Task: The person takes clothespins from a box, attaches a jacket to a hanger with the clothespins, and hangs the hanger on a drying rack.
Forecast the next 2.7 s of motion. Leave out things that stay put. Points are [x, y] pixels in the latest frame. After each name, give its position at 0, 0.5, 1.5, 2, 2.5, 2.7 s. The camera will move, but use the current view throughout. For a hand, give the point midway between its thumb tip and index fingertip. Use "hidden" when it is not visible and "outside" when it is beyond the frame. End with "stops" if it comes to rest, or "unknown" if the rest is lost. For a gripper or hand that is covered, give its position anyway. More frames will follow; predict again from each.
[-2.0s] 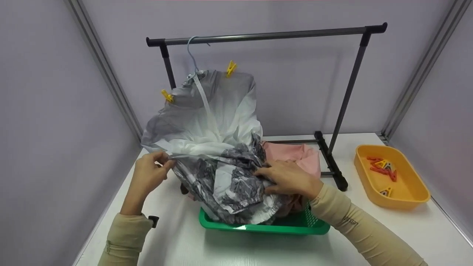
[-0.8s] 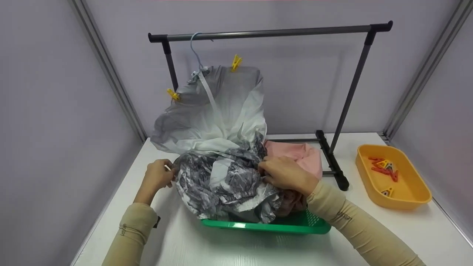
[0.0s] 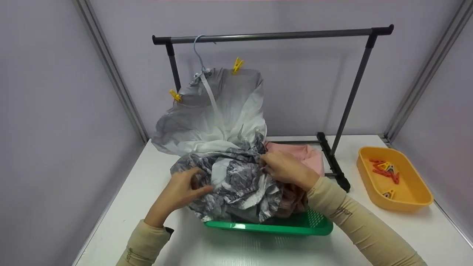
left hand: [209, 183] [212, 190] [212, 193] [204, 187] [191, 161] unknown
right hand: [264, 168] [259, 151] [252, 153] [264, 153] [266, 161] unknown

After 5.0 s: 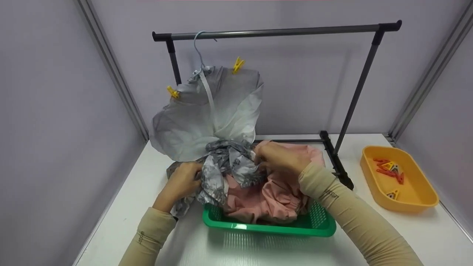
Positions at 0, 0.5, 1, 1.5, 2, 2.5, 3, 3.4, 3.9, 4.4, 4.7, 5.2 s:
gray and white patterned jacket: [210, 135] [209, 132] [206, 130] [205, 131] [205, 131] [205, 130] [206, 128] stops
left hand: [199, 179] [183, 163] [181, 167] [183, 172] [192, 162] [217, 159] [203, 149] [196, 139] [202, 156] unknown
right hand: [256, 167] [252, 147] [247, 128] [254, 139] [255, 145] [261, 162] [274, 184] [278, 185] [280, 187] stops

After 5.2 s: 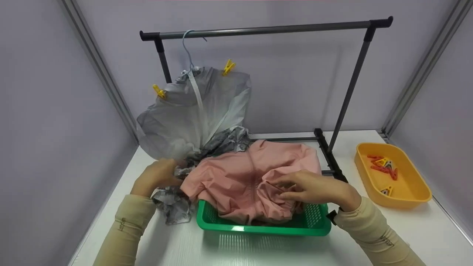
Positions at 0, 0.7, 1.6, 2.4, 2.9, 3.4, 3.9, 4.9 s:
left hand: [184, 177] [184, 191] [202, 163] [199, 158] [227, 150] [218, 146] [192, 165] [181, 195]
right hand: [273, 192] [272, 197] [273, 196] [275, 198] [277, 199] [279, 198] [278, 200] [282, 199]

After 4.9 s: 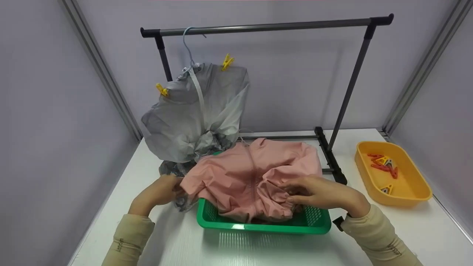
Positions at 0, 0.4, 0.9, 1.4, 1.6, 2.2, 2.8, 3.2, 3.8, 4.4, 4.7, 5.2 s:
left hand: [182, 192] [189, 214] [189, 199] [192, 199] [195, 206] [200, 210] [203, 213] [198, 185] [198, 159] [203, 165] [203, 166] [201, 171]
right hand: [283, 196] [286, 196] [299, 188] [318, 176] [321, 176] [319, 189] [327, 190] [324, 173] [305, 147] stops

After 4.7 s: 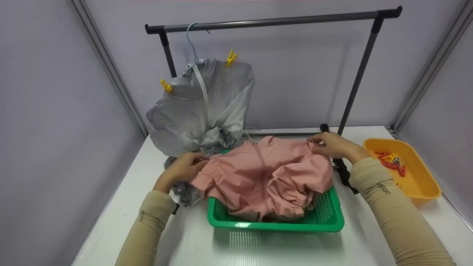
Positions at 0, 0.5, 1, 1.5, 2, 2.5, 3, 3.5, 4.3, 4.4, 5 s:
left hand: [207, 162] [205, 167] [204, 165] [206, 160] [206, 160] [206, 160] [204, 162] [211, 157] [221, 158] stops
right hand: [308, 145] [308, 146] [309, 146] [313, 141] [306, 133] [295, 135] [295, 142] [294, 144] [297, 152] [298, 153] [324, 150]

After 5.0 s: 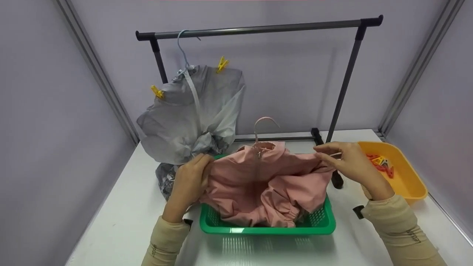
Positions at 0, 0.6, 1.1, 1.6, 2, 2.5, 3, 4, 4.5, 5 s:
red clothespin: hidden hidden hidden hidden hidden hidden hidden [371, 163] [372, 156] [373, 148]
right hand: [314, 153] [337, 141] [360, 143] unknown

